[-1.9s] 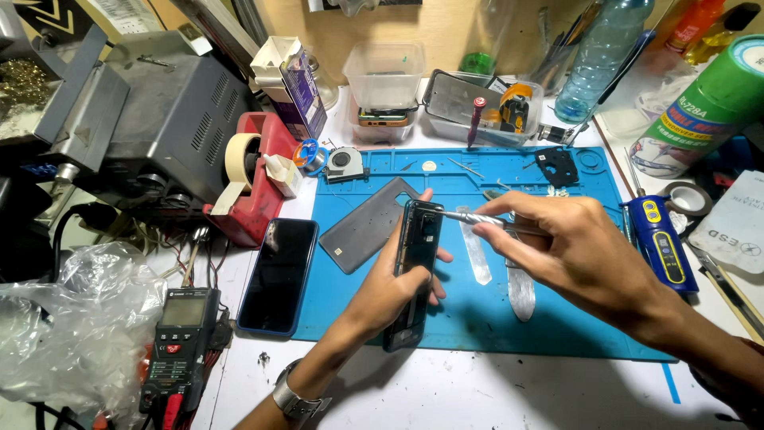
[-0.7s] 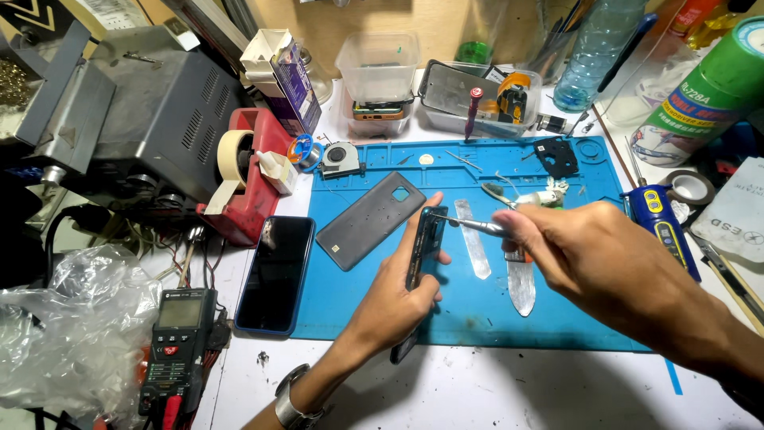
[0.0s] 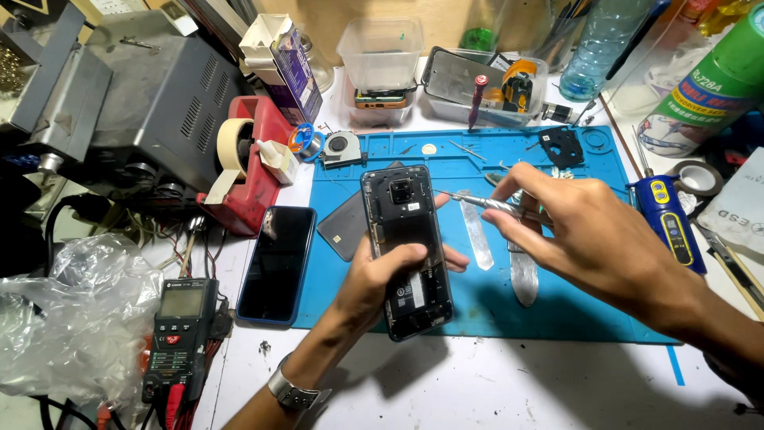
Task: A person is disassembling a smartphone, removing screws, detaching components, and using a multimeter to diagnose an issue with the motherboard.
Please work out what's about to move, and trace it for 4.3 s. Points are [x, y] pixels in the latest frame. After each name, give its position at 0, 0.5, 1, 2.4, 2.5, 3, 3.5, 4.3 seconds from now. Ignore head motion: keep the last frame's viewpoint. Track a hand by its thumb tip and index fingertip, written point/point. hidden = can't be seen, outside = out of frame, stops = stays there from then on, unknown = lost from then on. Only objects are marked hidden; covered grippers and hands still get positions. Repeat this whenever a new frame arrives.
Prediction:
opened smartphone with exposed battery: [407, 252] [399, 246] [380, 236] [420, 263] [421, 265] [420, 265] [420, 262] [402, 247]
silver precision screwdriver: [501, 207] [498, 210] [490, 207] [491, 229] [493, 231] [486, 228] [485, 226] [498, 212]
black motherboard cover plate: [399, 201] [390, 196] [365, 194] [428, 212] [429, 214] [427, 214] [426, 212] [394, 195]
left hand: [426, 247]/[444, 198] [415, 244]/[429, 180] [395, 224]/[405, 184] [427, 259]/[431, 174] [428, 259]/[432, 174] [428, 259]/[432, 174] [427, 256]/[425, 173] [420, 246]/[437, 184]
right hand: [492, 224]/[503, 208] [484, 223]/[498, 213] [482, 221]/[496, 211] [489, 240]/[518, 234] [481, 259]/[498, 207] [492, 239]/[515, 231] [478, 248]/[488, 229] [487, 228]/[501, 215]

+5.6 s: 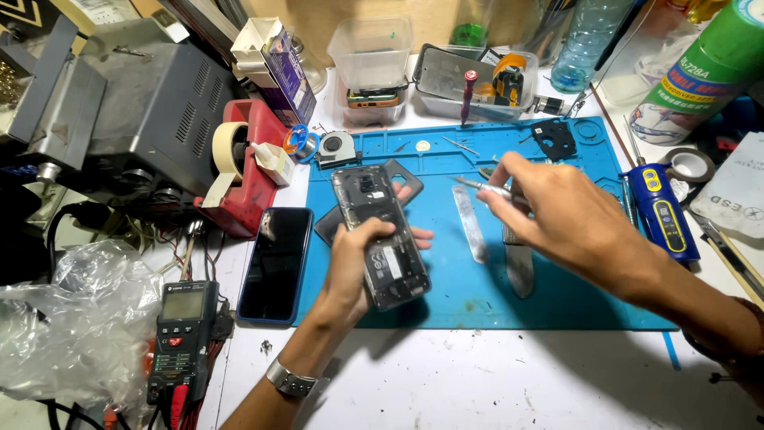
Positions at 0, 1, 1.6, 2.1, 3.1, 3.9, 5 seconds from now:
opened smartphone with exposed battery: [381, 236] [382, 236] [418, 259] [423, 262] [424, 264] [425, 265] [428, 269]
silver precision screwdriver: [504, 193] [496, 210] stops
black motherboard cover plate: [365, 192] [368, 190] [414, 205] [417, 212] [428, 211] [429, 211] [477, 163]
left hand: [394, 224]/[406, 187] [383, 212]/[416, 198] [382, 204]/[453, 226] [385, 207]/[452, 225] [422, 250]/[468, 247] [432, 245]/[464, 248] [432, 263]/[480, 271]
right hand: [482, 203]/[500, 197] [493, 212]/[499, 205] [436, 271]/[426, 209] [436, 268]/[433, 235] [456, 223]/[462, 222] [456, 235]/[459, 226] [486, 171]/[488, 163]

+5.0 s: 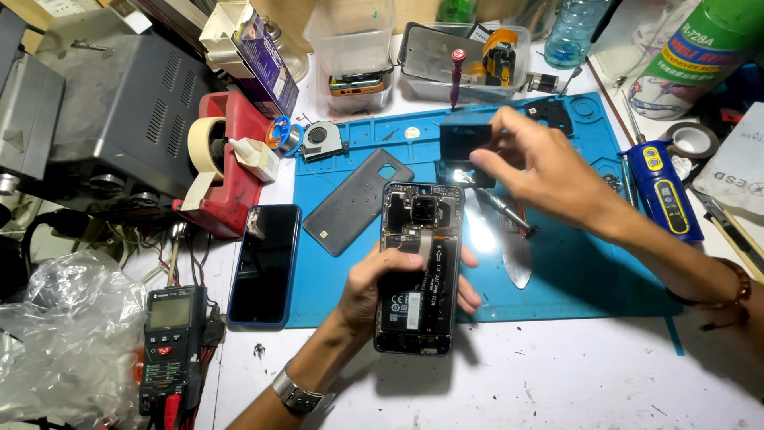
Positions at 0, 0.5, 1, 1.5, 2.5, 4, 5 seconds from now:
opened smartphone with exposed battery: [419, 268] [410, 260] [409, 258] [423, 266] [424, 263] [427, 266] [397, 232]
black motherboard cover plate: [466, 153] [469, 211] stops
left hand: [422, 262]/[473, 266] [369, 207]/[465, 259] [362, 217]/[455, 235] [390, 245]/[460, 275] [403, 259]/[454, 209] [376, 216]/[468, 222] [369, 181]/[380, 200]
right hand: [477, 159]/[478, 150] [472, 246]/[447, 207] [428, 240]/[390, 217] [428, 254]/[411, 240] [438, 251]/[411, 229] [434, 268]/[413, 202] [413, 285]/[412, 219]

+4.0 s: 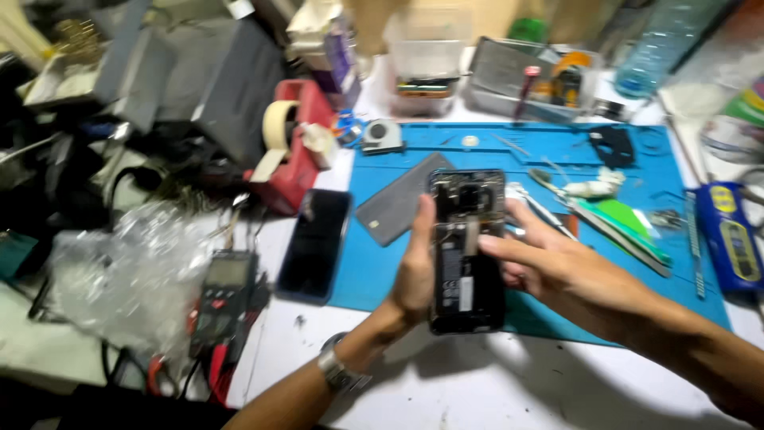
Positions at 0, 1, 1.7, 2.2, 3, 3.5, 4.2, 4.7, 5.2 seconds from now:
opened smartphone with exposed battery: [468, 251] [434, 232] [463, 236] [443, 255] [447, 275] [454, 279] [458, 275] [454, 285] [444, 282]
crumpled clear plastic bag: [129, 277] [129, 277] [129, 277] [129, 277] [129, 277] [94, 219] [216, 180] outside outside
left hand: [426, 202]/[508, 217] [413, 177]/[421, 196] [434, 178]/[432, 182] [401, 202]/[409, 205] [197, 262]/[153, 241] [102, 247]/[106, 234] [162, 179]/[157, 183] outside outside
right hand: [480, 246]/[459, 194] [453, 267]/[454, 212] [462, 274]/[484, 205] [418, 319]/[470, 220] [443, 316]/[469, 226] [450, 319]/[470, 228] [456, 319]/[469, 230] [454, 327]/[468, 239] [449, 322]/[465, 236]

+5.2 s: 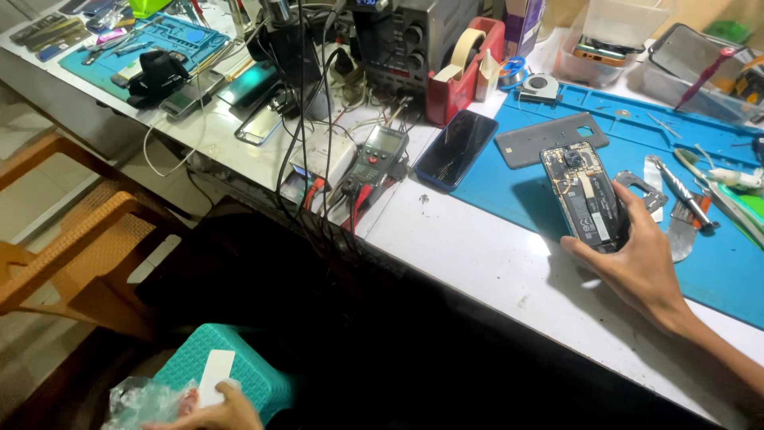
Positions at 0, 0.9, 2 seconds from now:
black digital multimeter: [376, 161] [368, 144] [420, 216]
left hand: [224, 391]/[162, 408] [388, 167]/[355, 140] [441, 229]/[442, 215]
right hand: [566, 242]/[613, 181] [560, 250]/[600, 193] [480, 181]/[472, 165]

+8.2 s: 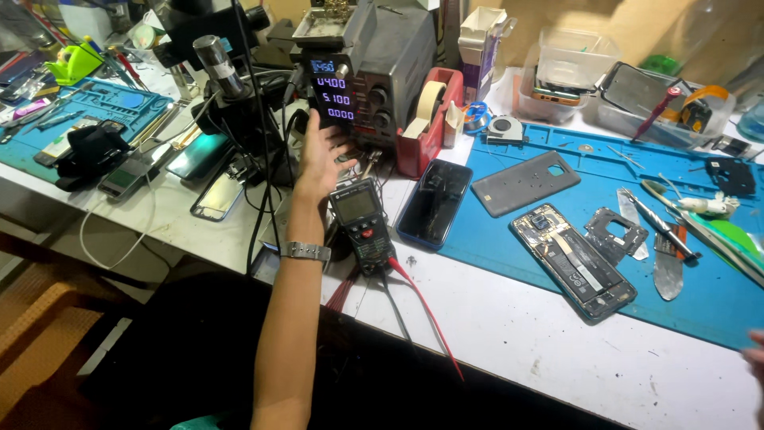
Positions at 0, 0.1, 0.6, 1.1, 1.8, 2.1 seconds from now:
opened smartphone with exposed battery: [572, 264] [572, 264] [563, 258] [551, 281] [550, 274] [551, 274]
red and black multimeter probes: hidden [719, 278] [608, 239] [591, 241] [607, 241] [604, 249]
left hand: [312, 107]/[339, 124] [311, 112]/[338, 125] [303, 124]/[330, 124] [374, 215]/[373, 188] [544, 285]/[549, 253] [537, 280]/[541, 254]

